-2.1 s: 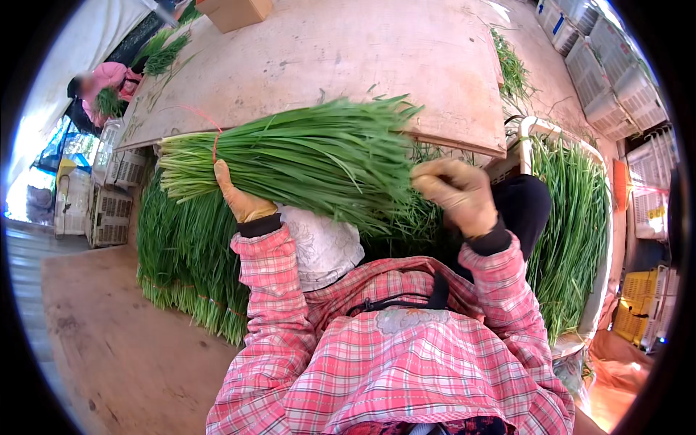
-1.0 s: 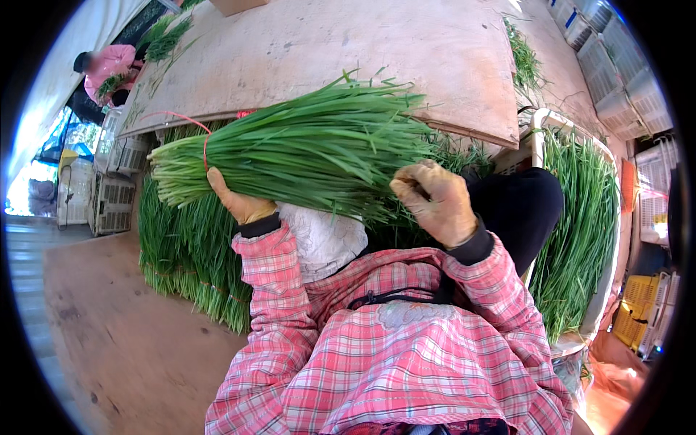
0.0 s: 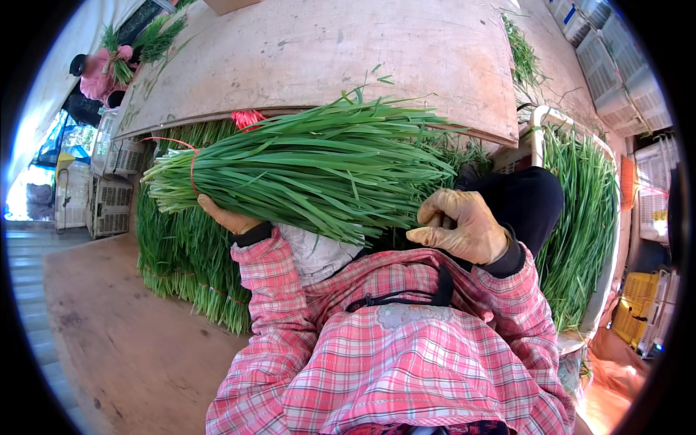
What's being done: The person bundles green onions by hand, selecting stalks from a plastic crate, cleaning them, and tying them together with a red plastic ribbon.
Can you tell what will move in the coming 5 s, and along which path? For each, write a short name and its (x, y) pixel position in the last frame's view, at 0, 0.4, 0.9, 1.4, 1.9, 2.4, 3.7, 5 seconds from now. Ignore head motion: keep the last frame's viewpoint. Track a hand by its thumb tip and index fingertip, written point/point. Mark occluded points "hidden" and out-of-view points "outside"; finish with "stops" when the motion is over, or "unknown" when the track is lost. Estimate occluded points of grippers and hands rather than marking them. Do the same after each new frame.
tied bundle of green onions: (299, 172) (288, 172) (285, 180) (283, 165) (347, 166) (177, 221) hidden hidden
left hand: (198, 199)/(208, 159) (203, 197)/(216, 157) (214, 194)/(231, 159) (251, 170)/(247, 138) (327, 194)/(318, 144) (152, 266)/(147, 247) (236, 173)/(233, 165) (247, 152)/(247, 146)
right hand: (414, 239)/(429, 225) (402, 126)/(405, 121) (385, 123)/(387, 108) (408, 136)/(408, 109) (404, 215)/(417, 177) (360, 152)/(345, 122) (417, 213)/(419, 211) (409, 232)/(411, 230)

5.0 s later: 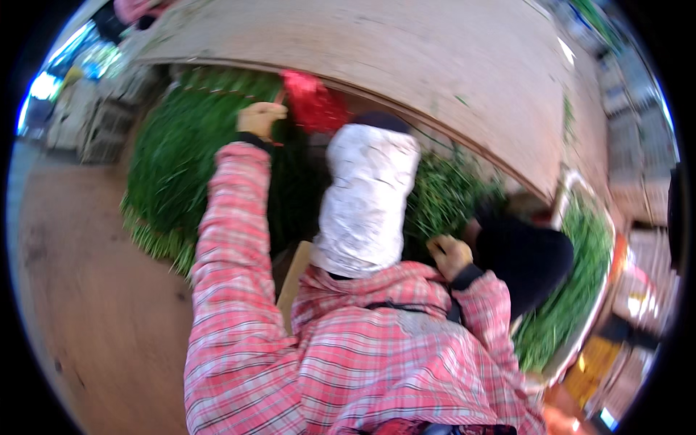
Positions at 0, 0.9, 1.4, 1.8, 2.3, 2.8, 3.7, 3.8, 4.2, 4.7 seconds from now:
red plastic ribbon strip: (278, 100) (101, 64) (422, 65) (422, 58) (413, 61) (413, 52) (424, 56) stops
left hand: (278, 119)/(278, 112) (191, 47)/(203, 24) (388, 58)/(393, 49) (423, 105)/(428, 78) (406, 82)/(402, 53) (399, 76)/(392, 46) (384, 58)/(389, 52) (402, 75)/(410, 69) (470, 228)/(481, 222) (443, 242)/(450, 235)
right hand: (429, 246)/(430, 245) (484, 217)/(477, 211) (473, 229)/(467, 226) (466, 230)/(463, 225) (420, 120)/(425, 105) (446, 104)/(452, 92) (537, 323)/(542, 324) (528, 334)/(539, 334) (566, 263)/(584, 270) (570, 238)/(583, 239)

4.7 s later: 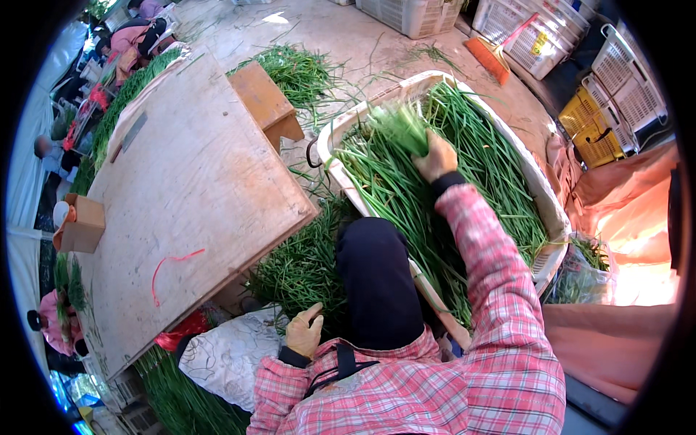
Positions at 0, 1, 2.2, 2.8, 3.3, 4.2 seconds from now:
loose bunch of green onions: (419, 163) (411, 169) (431, 174) (412, 181) (388, 192) (461, 181)
left hand: (319, 318)/(320, 306) (324, 313)/(324, 304) (314, 303)/(315, 290) (313, 303)/(314, 291) (317, 301)/(318, 290) (215, 283)/(207, 272)
right hand: (414, 156)/(426, 135) (395, 160)/(409, 139) (410, 168)/(422, 134) (385, 179)/(402, 152) (370, 203)/(377, 153) (453, 166)/(466, 138)

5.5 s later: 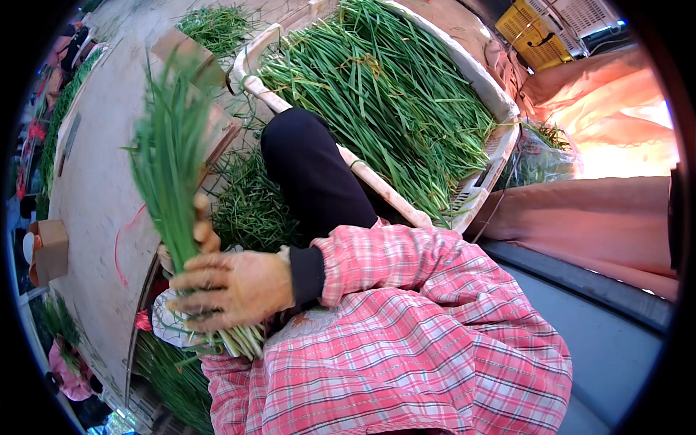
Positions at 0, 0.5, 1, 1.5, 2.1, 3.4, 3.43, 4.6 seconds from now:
loose bunch of green onions: (185, 207) (150, 176) (158, 164) (150, 172) (150, 172) (149, 168) (151, 166) (146, 170)
left hand: (162, 237)/(198, 191) (135, 167)/(139, 167) (147, 201)/(139, 187) (135, 209)/(136, 201) (158, 221)/(154, 214) (163, 180)/(149, 188) (160, 179)/(147, 191) (161, 234)/(160, 228)
right hand: (220, 313)/(196, 319) (427, 192)/(434, 182) (448, 198)/(455, 181) (531, 142)/(514, 140) outside (376, 120)/(370, 116) (382, 124)/(377, 120) (439, 188)/(447, 174)

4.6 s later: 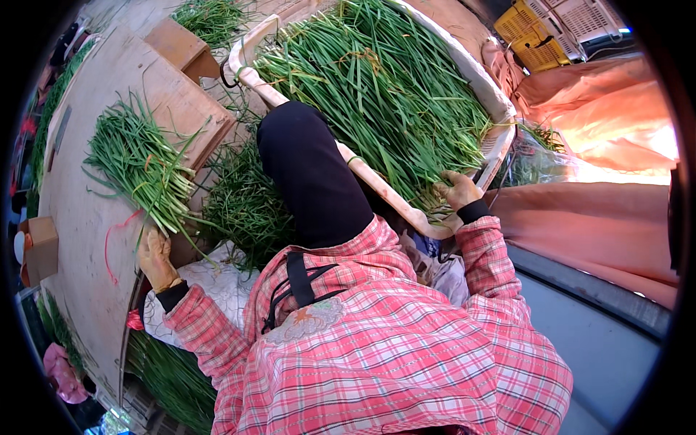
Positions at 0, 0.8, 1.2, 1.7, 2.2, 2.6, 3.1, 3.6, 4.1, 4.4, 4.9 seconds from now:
loose bunch of green onions: hidden hidden hidden (341, 65) (309, 74) (298, 76) (324, 75) (321, 72) (315, 91) (319, 92) (533, 137)
left hand: (152, 230)/(151, 224) (184, 240)/(171, 232) (181, 237)/(169, 232) (152, 246)/(130, 238) (267, 98)/(243, 65) (284, 86)/(274, 55) (297, 88)/(292, 52) (294, 82)/(285, 55) (292, 61)/(284, 50) (282, 56)/(279, 62) (267, 59)/(260, 66)
right hand: (434, 186)/(442, 172) (324, 40)/(343, 20) (319, 50)/(338, 28) (325, 52)/(325, 33) (306, 92)/(310, 41) (287, 96)/(300, 46) (318, 64)/(312, 55) (319, 73)/(314, 55) (301, 100)/(295, 75) (305, 102)/(303, 66) (620, 144)/(623, 137)

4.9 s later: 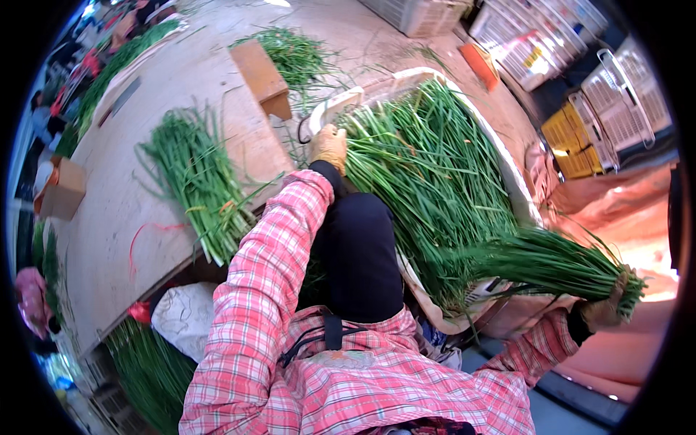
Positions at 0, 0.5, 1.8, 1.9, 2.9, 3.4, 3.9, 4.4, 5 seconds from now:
loose bunch of green onions: (549, 264) (404, 239) (183, 110) (181, 110) (123, 347) (149, 360) (198, 344) (193, 351) (197, 353)
left hand: (346, 130)/(338, 133) (278, 198)/(352, 176) (208, 137)/(207, 97) (207, 127)/(207, 92) (58, 364)/(69, 365) (88, 372)/(101, 374) (132, 373)/(143, 376) (132, 371)/(142, 373) (138, 380)/(147, 382)
right hand: (621, 276)/(626, 269) (385, 269)/(394, 251) (182, 130)/(181, 78) (179, 129)/(178, 80) (273, 305)/(269, 295) (189, 318)/(186, 309) (287, 247)/(279, 241) (220, 329)/(219, 326) (241, 323)/(226, 296)

